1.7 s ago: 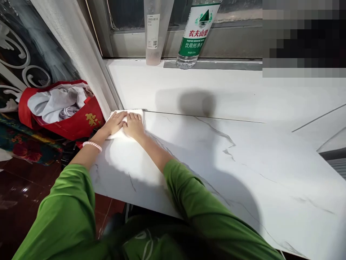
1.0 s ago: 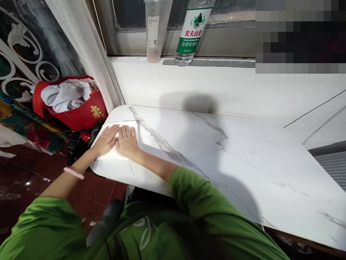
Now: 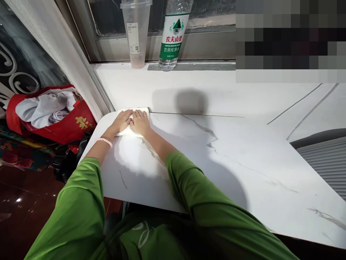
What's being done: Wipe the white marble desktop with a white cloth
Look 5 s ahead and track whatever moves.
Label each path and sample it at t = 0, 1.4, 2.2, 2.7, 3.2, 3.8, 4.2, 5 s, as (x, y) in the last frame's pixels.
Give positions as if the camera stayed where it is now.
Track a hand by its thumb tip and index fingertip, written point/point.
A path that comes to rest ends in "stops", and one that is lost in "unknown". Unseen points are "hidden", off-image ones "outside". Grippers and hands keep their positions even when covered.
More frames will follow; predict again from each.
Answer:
folded white cloth: (132, 121) (145, 142) (164, 162) (175, 176) (168, 130) (188, 159) (200, 179) (190, 129)
left hand: (130, 119)/(134, 112) (144, 141)/(148, 131) (165, 162)/(165, 148) (175, 173)/(175, 158) (167, 129)/(168, 120) (190, 157)/(188, 145) (203, 176)/(200, 160) (189, 127)/(188, 118)
right hand: (132, 120)/(134, 112) (146, 144)/(146, 132) (167, 165)/(164, 149) (177, 176)/(173, 158) (171, 130)/(167, 121) (193, 160)/(186, 145) (205, 178)/(197, 161) (193, 127)/(186, 119)

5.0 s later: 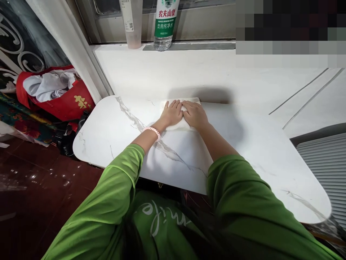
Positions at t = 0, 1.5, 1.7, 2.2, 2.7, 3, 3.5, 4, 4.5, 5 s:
folded white cloth: (181, 114) (196, 138) (195, 118) (197, 118) (235, 170) (233, 166) (210, 120) (218, 123) (280, 180) (255, 137)
left hand: (180, 111)/(181, 103) (199, 136)/(198, 123) (195, 113)/(196, 105) (198, 114)/(197, 105) (242, 169)/(235, 149) (243, 166)/(236, 146) (212, 116)/(210, 107) (222, 120)/(217, 110) (289, 181)/(282, 159) (264, 132)/(261, 121)
right hand: (184, 111)/(179, 104) (202, 135)/(195, 124) (199, 114)/(193, 106) (202, 113)/(196, 106) (244, 168)/(235, 150) (244, 162)/(232, 144) (214, 115)/(207, 108) (225, 120)/(217, 111) (293, 177)/(278, 156) (266, 132)/(258, 120)

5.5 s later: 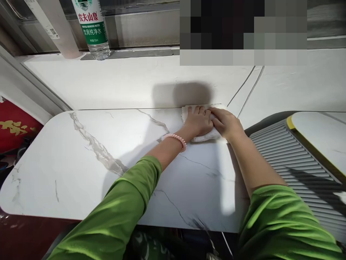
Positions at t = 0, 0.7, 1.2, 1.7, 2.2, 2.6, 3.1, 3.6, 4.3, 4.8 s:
folded white cloth: (205, 123) (230, 188) (217, 185) (180, 127) (177, 124) (177, 156) (176, 197) (159, 140) (152, 133) (144, 194)
left hand: (211, 118)/(208, 111) (236, 189)/(230, 165) (224, 184)/(220, 163) (185, 123)/(184, 113) (181, 118)/(180, 110) (182, 156)/(181, 140) (181, 195)/(181, 171) (158, 134)/(160, 125) (152, 129)/(153, 120) (144, 193)/(148, 173)
right hand: (213, 118)/(206, 109) (238, 185)/(229, 166) (225, 177)/(216, 159) (188, 122)/(181, 112) (184, 116)/(180, 109) (184, 151)/(180, 138) (182, 191)/(178, 169) (162, 134)/(159, 125) (155, 129)/(155, 120) (148, 193)/(148, 172)

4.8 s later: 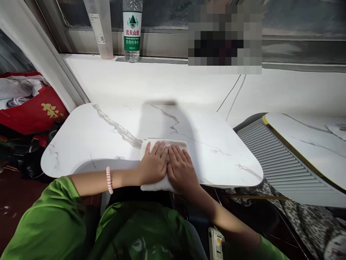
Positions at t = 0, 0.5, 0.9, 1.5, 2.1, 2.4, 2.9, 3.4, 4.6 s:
folded white cloth: (165, 165) (148, 127) (149, 113) (145, 146) (137, 154) (131, 122) (130, 114) (125, 140) (118, 115)
left hand: (166, 162)/(167, 149) (149, 124)/(151, 118) (148, 110)/(150, 105) (145, 145)/(147, 135) (138, 148)/(140, 138) (130, 118)/(134, 112) (127, 110)/(131, 106) (124, 136)/(128, 128) (114, 111)/(120, 107)
right hand: (169, 163)/(167, 149) (152, 123)/(150, 117) (152, 110)/(149, 106) (148, 145)/(147, 134) (141, 149)/(140, 138) (133, 119)/(133, 112) (131, 112)/(131, 106) (127, 137)/(129, 128) (117, 112)/(119, 109)

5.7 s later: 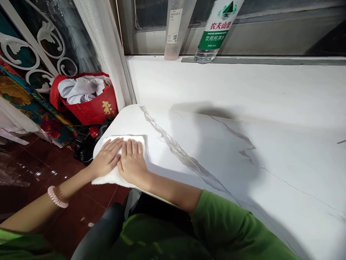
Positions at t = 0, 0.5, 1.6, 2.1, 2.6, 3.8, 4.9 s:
folded white cloth: (120, 160) (133, 118) (118, 155) (127, 134) (148, 115) (164, 127) (179, 177)
left hand: (119, 154)/(126, 143) (133, 115)/(138, 110) (116, 147)/(124, 138) (126, 129)/(133, 122) (146, 112)/(150, 106) (163, 120)/(167, 115) (179, 170)/(185, 156)
right hand: (119, 159)/(124, 142) (133, 117)/(138, 109) (114, 153)/(123, 139) (126, 132)/(131, 122) (148, 114)/(150, 108) (167, 122)/(165, 118) (181, 174)/(180, 157)

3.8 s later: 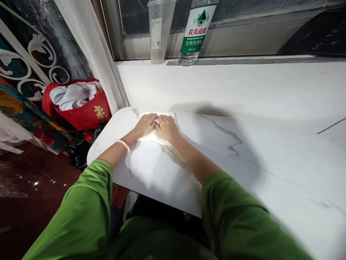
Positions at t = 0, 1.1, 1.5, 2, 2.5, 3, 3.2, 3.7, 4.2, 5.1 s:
folded white cloth: (156, 128) (170, 176) (177, 139) (185, 119) (191, 152) (201, 166) (203, 143) (201, 138) (209, 127) (232, 188)
left hand: (155, 122)/(158, 117) (170, 169)/(175, 155) (176, 134)/(181, 127) (183, 115)/(187, 109) (192, 145)/(194, 135) (202, 159)/(205, 148) (203, 136)/(208, 130) (204, 129)/(207, 122) (207, 122)/(210, 116) (231, 176)/(246, 169)
right hand: (158, 123)/(157, 120) (172, 173)/(171, 156) (181, 137)/(179, 128) (188, 117)/(185, 112) (198, 149)/(194, 137) (207, 163)/(202, 149) (208, 140)/(202, 131) (205, 131)/(200, 124) (208, 125)/(209, 118) (232, 184)/(242, 161)

